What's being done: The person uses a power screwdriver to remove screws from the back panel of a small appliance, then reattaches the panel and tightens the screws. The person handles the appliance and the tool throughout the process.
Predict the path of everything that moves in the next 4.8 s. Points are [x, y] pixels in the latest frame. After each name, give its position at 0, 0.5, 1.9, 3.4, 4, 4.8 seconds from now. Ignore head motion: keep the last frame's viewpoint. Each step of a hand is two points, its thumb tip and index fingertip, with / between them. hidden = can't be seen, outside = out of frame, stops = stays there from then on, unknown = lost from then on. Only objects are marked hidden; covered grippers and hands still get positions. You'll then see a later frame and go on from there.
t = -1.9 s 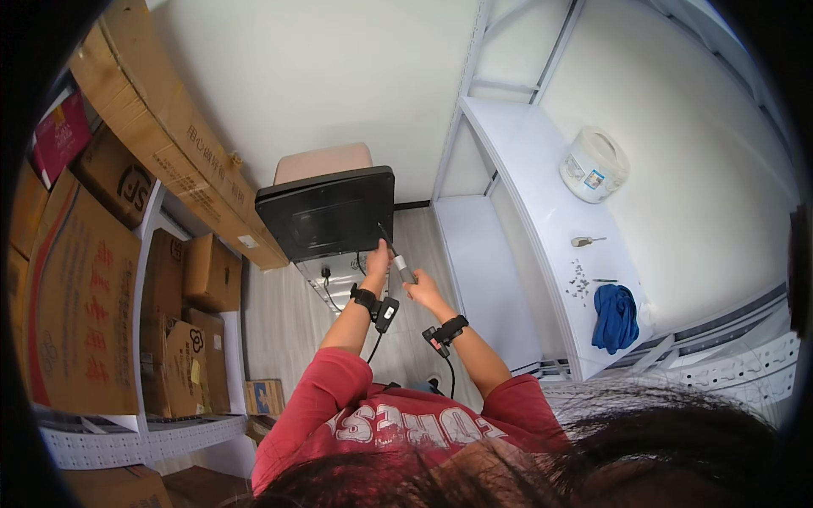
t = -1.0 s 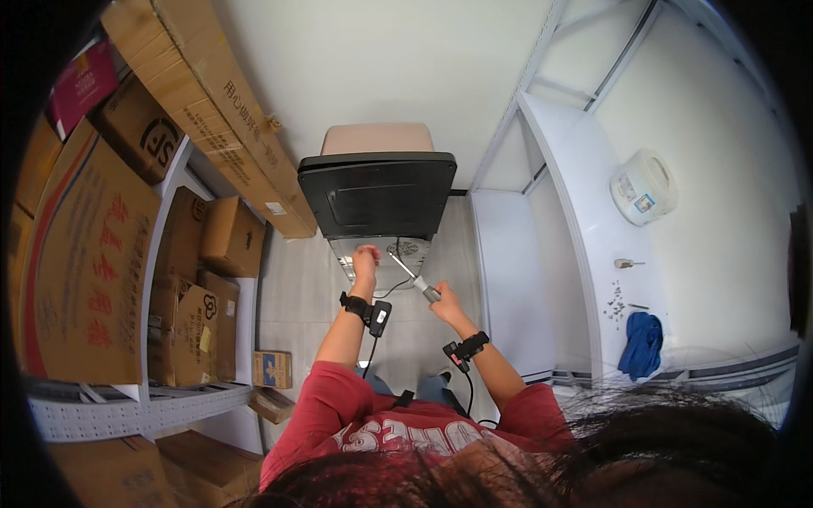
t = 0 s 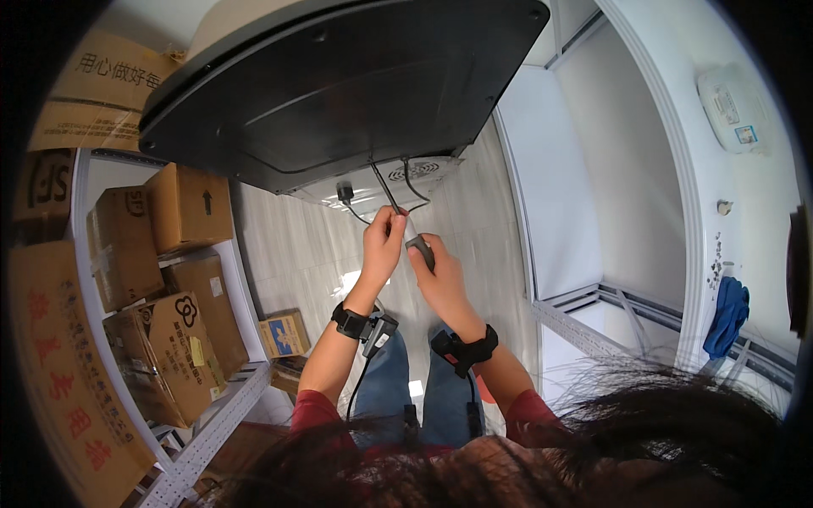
grey power screwdriver: [413, 237] [413, 236] [402, 236] [406, 210] [427, 224] [420, 220]
left hand: [401, 214]/[404, 216] [403, 212]/[402, 217] [344, 206]/[355, 155] stops
right hand: [411, 249]/[418, 238] [410, 247]/[417, 236] [407, 251]/[408, 234] [407, 238]/[422, 209] [431, 247]/[451, 223] [427, 245]/[446, 225]

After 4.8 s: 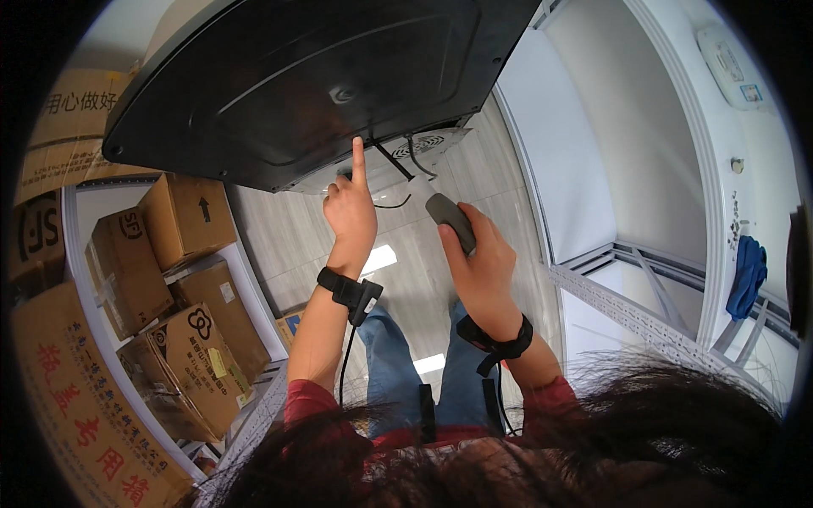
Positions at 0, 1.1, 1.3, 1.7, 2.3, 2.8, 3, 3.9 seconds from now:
grey power screwdriver: [433, 201] [430, 202] [424, 203] [425, 206] [422, 202] [425, 203] [426, 202] [419, 222]
left hand: [345, 195]/[352, 139] [363, 187]/[361, 141] [400, 196]/[404, 161] [404, 204]/[424, 174] [399, 196]/[413, 166] [403, 199]/[409, 170] [402, 199]/[411, 165] [325, 176]/[355, 127]
right hand: [444, 227]/[461, 203] [440, 229]/[457, 204] [429, 239]/[441, 209] [436, 239]/[444, 209] [428, 243]/[441, 206] [428, 233]/[442, 200] [433, 229]/[444, 197] [424, 252]/[443, 230]

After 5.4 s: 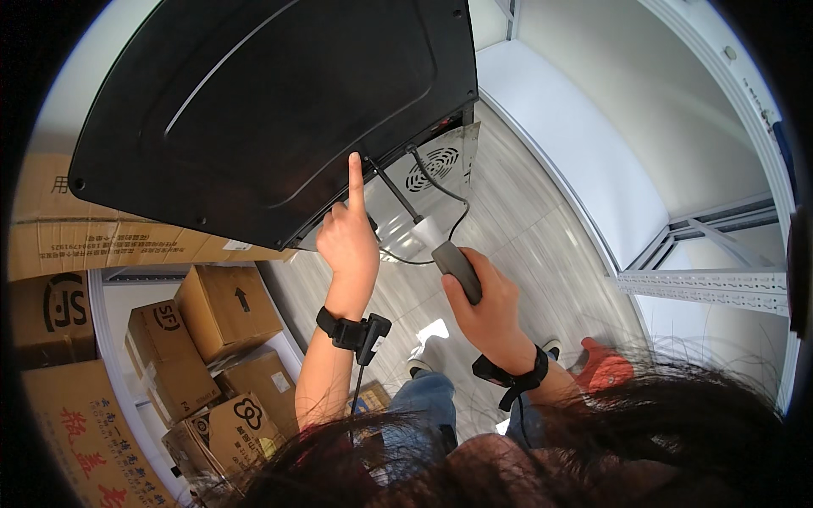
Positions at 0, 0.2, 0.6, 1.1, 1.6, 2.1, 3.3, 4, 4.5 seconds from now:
grey power screwdriver: [440, 249] [438, 248] [440, 250] [440, 244] [435, 240] [438, 232] [432, 204] [427, 207] [433, 210]
right hand: [445, 279]/[460, 250] [445, 279]/[459, 252] [446, 281]/[461, 255] [449, 275]/[462, 247] [443, 282]/[464, 241] [450, 273]/[476, 233] [450, 266]/[454, 220] [457, 269]/[464, 213] [451, 278]/[459, 226]

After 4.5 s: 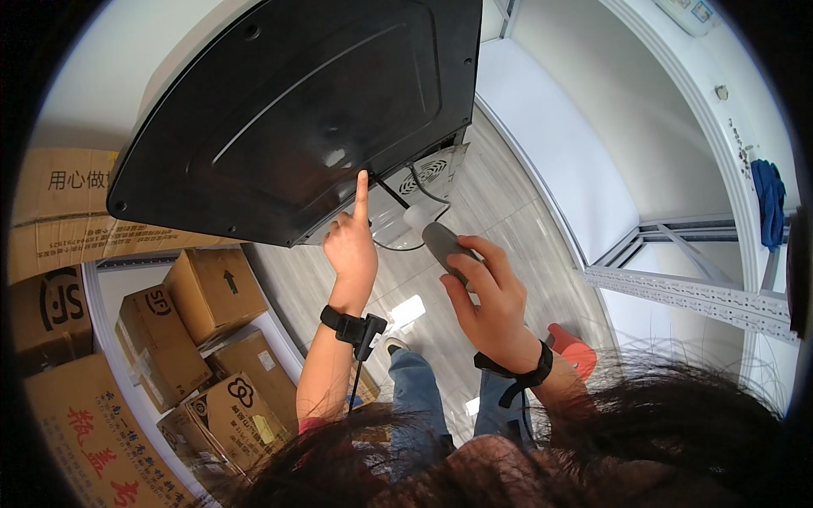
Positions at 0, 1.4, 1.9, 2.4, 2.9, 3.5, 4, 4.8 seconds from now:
grey power screwdriver: [431, 231] [439, 250] [440, 250] [440, 250] [441, 249] [442, 247] [435, 240] [440, 250]
left hand: [343, 229]/[358, 172] [387, 228]/[378, 193] [409, 225]/[405, 196] [406, 227]/[402, 214] [429, 235]/[442, 262] [429, 233]/[445, 257] [432, 234]/[439, 253] [420, 241]/[407, 234]
right hand: [441, 283]/[451, 247] [451, 274]/[459, 249] [454, 272]/[462, 248] [451, 277]/[457, 251] [456, 285]/[459, 257] [463, 265]/[463, 248] [447, 265]/[454, 243] [453, 266]/[455, 249]

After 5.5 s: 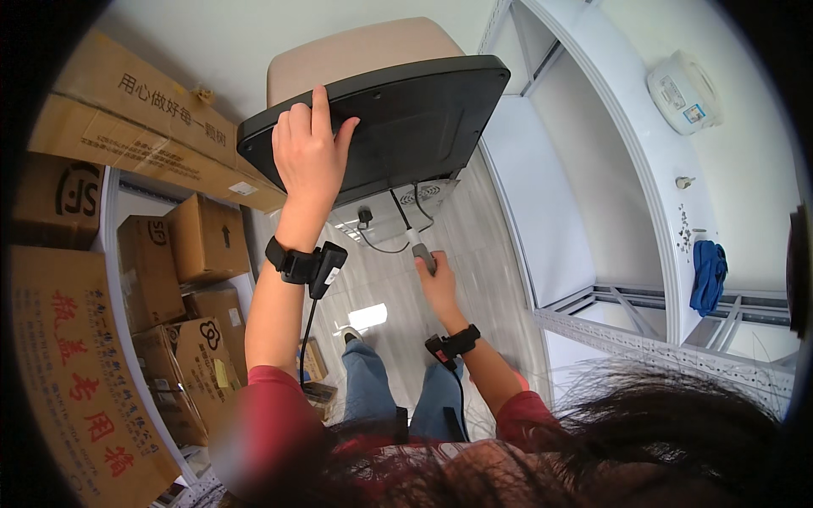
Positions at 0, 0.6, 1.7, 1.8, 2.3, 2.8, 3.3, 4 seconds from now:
grey power screwdriver: [417, 245] [410, 245] [415, 249] [416, 250] [418, 261] [432, 264] [437, 262] [483, 253]
left hand: [349, 120]/[320, 88] [349, 121]/[322, 90] [347, 118]/[320, 88] [347, 118]/[321, 88] [345, 125]/[319, 89] [386, 206]/[376, 207] [393, 191]/[387, 199] [463, 237]/[458, 243]
right hand: [414, 259]/[423, 260] [415, 264]/[423, 256] [412, 268]/[424, 254] [414, 270]/[426, 254] [415, 279]/[427, 266] [425, 277]/[440, 270] [431, 274]/[443, 269] [476, 267]/[483, 263]

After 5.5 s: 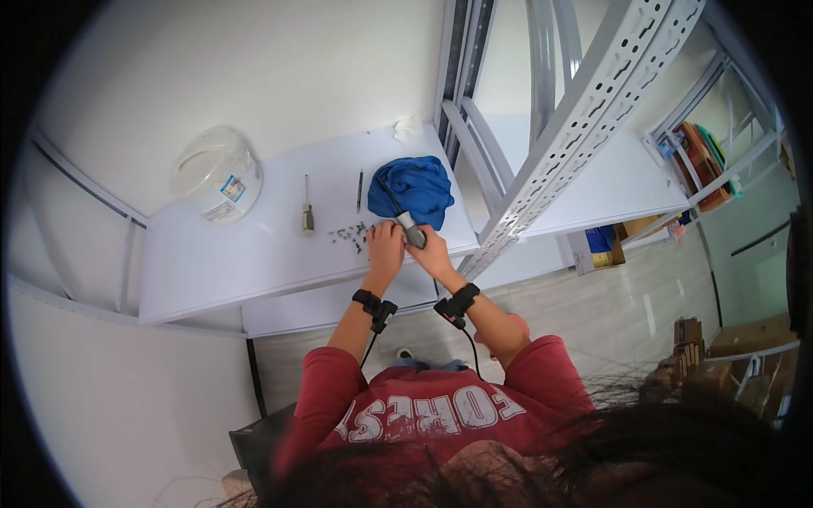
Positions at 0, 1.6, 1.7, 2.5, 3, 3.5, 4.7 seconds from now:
grey power screwdriver: [408, 225] [351, 462] [348, 463] [352, 460] [353, 461] [353, 462] [356, 471]
left hand: [401, 236]/[400, 230] [353, 468]/[340, 469] [350, 468]/[337, 469] [320, 478]/[318, 477] [319, 478]/[318, 477] [317, 472]/[318, 476] [316, 471]/[316, 475]
right hand: [406, 246]/[416, 227] [369, 460]/[350, 462] [367, 459]/[349, 462] [362, 452]/[356, 453] [361, 454]/[355, 454] [361, 455]/[356, 455] [361, 466]/[357, 466]

